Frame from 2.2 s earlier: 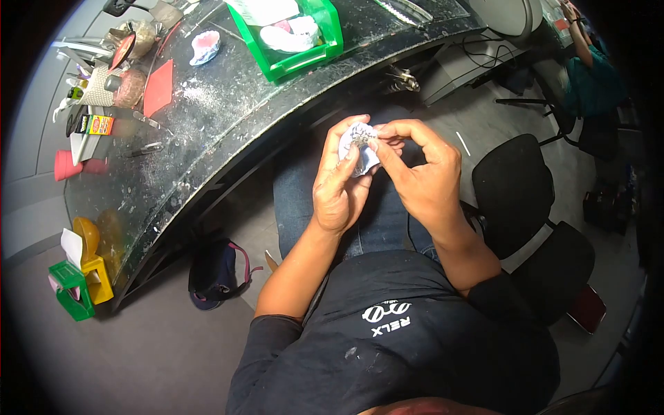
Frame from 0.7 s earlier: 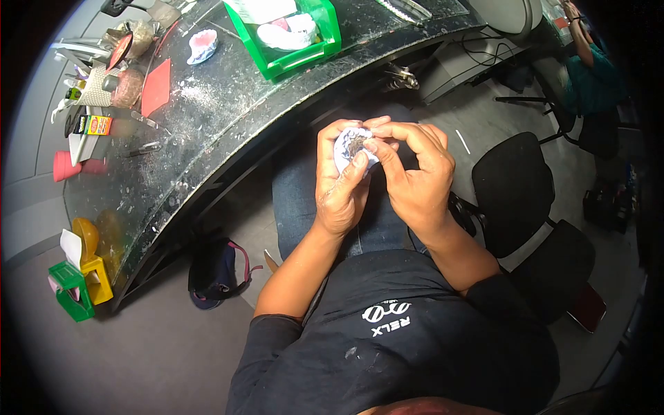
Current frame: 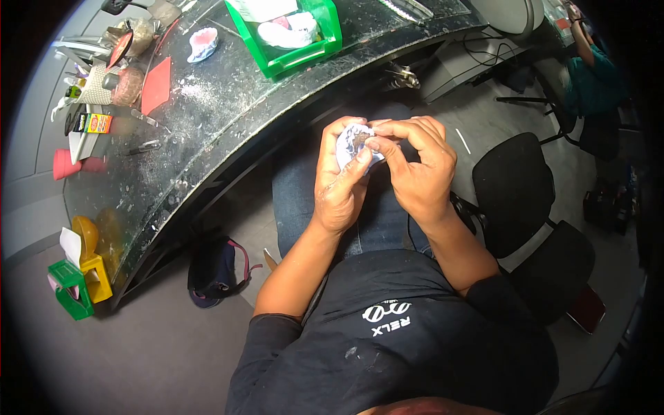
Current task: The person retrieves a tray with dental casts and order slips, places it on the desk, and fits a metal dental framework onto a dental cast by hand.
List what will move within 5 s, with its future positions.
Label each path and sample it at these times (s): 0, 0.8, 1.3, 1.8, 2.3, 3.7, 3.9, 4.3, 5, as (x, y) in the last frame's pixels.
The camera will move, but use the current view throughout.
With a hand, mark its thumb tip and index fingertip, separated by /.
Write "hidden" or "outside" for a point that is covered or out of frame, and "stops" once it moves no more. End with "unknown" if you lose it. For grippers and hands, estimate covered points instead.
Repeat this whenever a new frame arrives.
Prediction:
metal dental framework: (359, 140) (358, 142) (356, 142) (363, 141) (373, 165) (369, 161) (367, 154) (351, 139) (348, 143)
left hand: (364, 147)/(358, 117) (351, 143)/(359, 120) (350, 144)/(359, 123) (361, 146)/(352, 126) (354, 152)/(364, 133) (347, 136)/(359, 131) (333, 134)/(356, 125) (315, 135)/(351, 114) (345, 142)/(349, 121)
right hand: (374, 135)/(383, 130) (370, 144)/(383, 131) (367, 145)/(378, 134) (372, 145)/(387, 132) (372, 153)/(373, 136) (375, 144)/(382, 142) (376, 143)/(381, 129) (366, 152)/(381, 133) (360, 151)/(378, 137)

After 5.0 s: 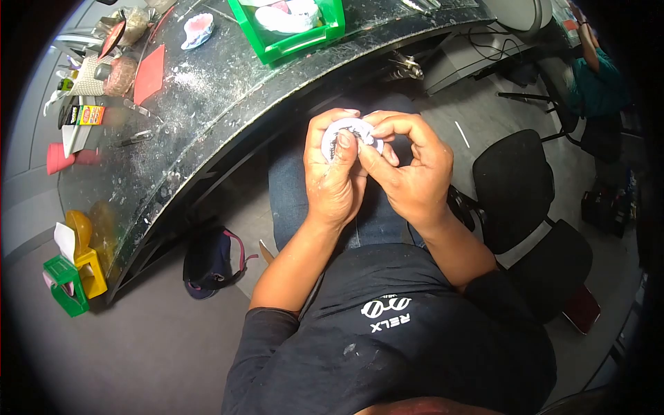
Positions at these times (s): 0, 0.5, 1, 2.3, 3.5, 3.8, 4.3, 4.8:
pale blue-white dental cast: (350, 139) (350, 139) (350, 132) (353, 142) (361, 165) (364, 166) (366, 166) (360, 160)
metal dental framework: (349, 134) (349, 134) (350, 131) (354, 131) (374, 168) (375, 169) (370, 174) (359, 161)
left hand: (346, 132)/(351, 110) (344, 132)/(349, 110) (309, 122)/(346, 92) (363, 155)/(339, 116) (351, 164)/(382, 113) (355, 167)/(381, 114) (349, 155)/(384, 117) (335, 136)/(374, 117)
right hand: (361, 142)/(380, 129) (362, 140)/(379, 125) (368, 129)/(379, 114) (370, 159)/(368, 123) (375, 170)/(386, 155) (377, 172)/(391, 158) (380, 171)/(390, 156) (379, 152)/(385, 135)

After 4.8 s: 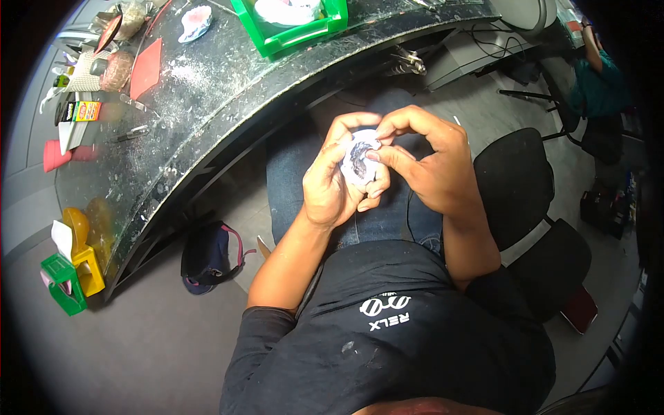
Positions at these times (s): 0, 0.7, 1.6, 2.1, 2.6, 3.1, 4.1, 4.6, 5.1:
pale blue-white dental cast: (361, 157) (359, 152) (357, 150) (356, 151) (358, 151) (362, 148) (360, 145) stops
metal dental framework: (360, 158) (356, 153) (354, 149) (352, 149) (354, 139) (357, 143) (361, 140) stops
left hand: (336, 131)/(376, 113) (325, 122)/(371, 118) (322, 119)/(369, 116) (322, 118)/(367, 117) (323, 127)/(371, 114) (371, 159)/(380, 115) (322, 121)/(368, 108) (325, 121)/(367, 109) (315, 124)/(361, 106)
right hand: (381, 148)/(388, 131) (372, 143)/(382, 131) (373, 138)/(383, 127) (367, 141)/(372, 125) (367, 143)/(375, 126) (369, 142)/(380, 125) (361, 156)/(370, 116) stops

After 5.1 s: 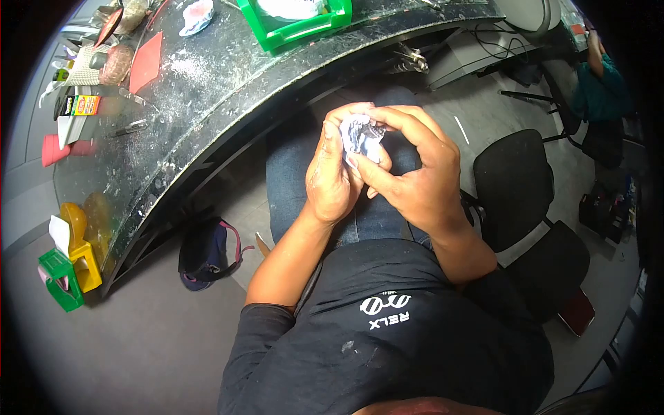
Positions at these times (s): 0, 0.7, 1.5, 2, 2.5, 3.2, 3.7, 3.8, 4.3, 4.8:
left hand: (316, 119)/(363, 102) (323, 120)/(369, 105) (323, 122)/(371, 106) (325, 121)/(369, 107) (332, 123)/(372, 105) (321, 120)/(366, 101) (327, 125)/(367, 102) stops

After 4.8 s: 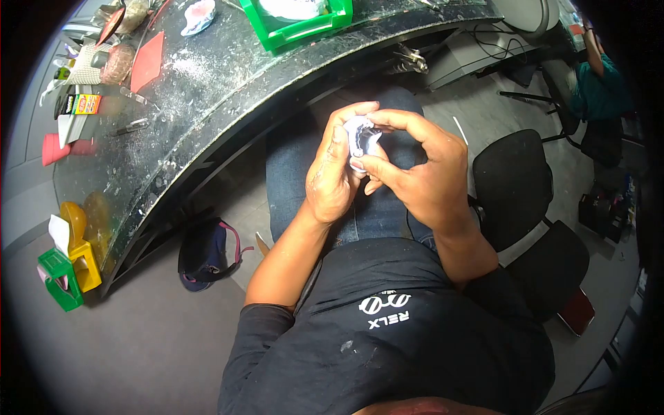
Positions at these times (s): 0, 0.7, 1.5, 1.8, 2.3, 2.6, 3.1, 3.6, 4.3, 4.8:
pale blue-white dental cast: (361, 142) (361, 144) (368, 147) (363, 148) (360, 129) (359, 129) (363, 131) (356, 130) stops
metal dental framework: (365, 139) (365, 138) (371, 140) (365, 142) (368, 121) (375, 133) (377, 139) (361, 125) stops
left hand: (332, 125)/(371, 104) (330, 120)/(367, 103) (344, 124)/(375, 105) (329, 117)/(372, 105) (329, 113)/(366, 110) (360, 128)/(361, 104) (361, 132)/(364, 108) (329, 115)/(359, 94) (328, 128)/(355, 96) (331, 134)/(353, 101)
right hand: (364, 155)/(380, 119) (366, 151)/(373, 115) (372, 145)/(375, 118) (368, 143)/(368, 115) (378, 128)/(379, 111) (380, 125)/(381, 106) (378, 129)/(387, 121) (364, 134)/(378, 99) (356, 144)/(369, 105) (357, 144)/(373, 107)

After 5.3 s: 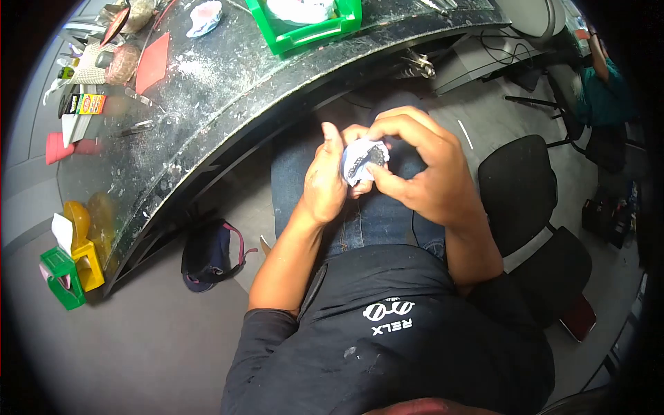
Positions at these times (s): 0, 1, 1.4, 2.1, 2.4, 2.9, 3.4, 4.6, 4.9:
pale blue-white dental cast: (364, 162) (378, 172) (359, 155) (357, 164) (355, 159) (352, 157) (353, 156) (363, 147) (369, 148)
metal dental framework: (369, 159) (390, 176) (359, 164) (356, 176) (354, 169) (371, 151) (451, 129) (419, 127) (387, 143)
left hand: (323, 119)/(385, 138) (343, 130)/(383, 166) (338, 122)/(376, 121) (346, 126)/(375, 144) (339, 118)/(373, 137) (320, 114)/(368, 131) (319, 113)/(367, 130) (320, 109)/(384, 114) (322, 112)/(388, 115)
right hand: (377, 165)/(377, 135) (384, 178)/(383, 160) (376, 157)/(385, 132) (370, 170)/(374, 153) (368, 166)/(376, 148) (375, 154)/(385, 138) (459, 131)/(417, 105) (433, 122)/(431, 102) (401, 136)/(405, 122)

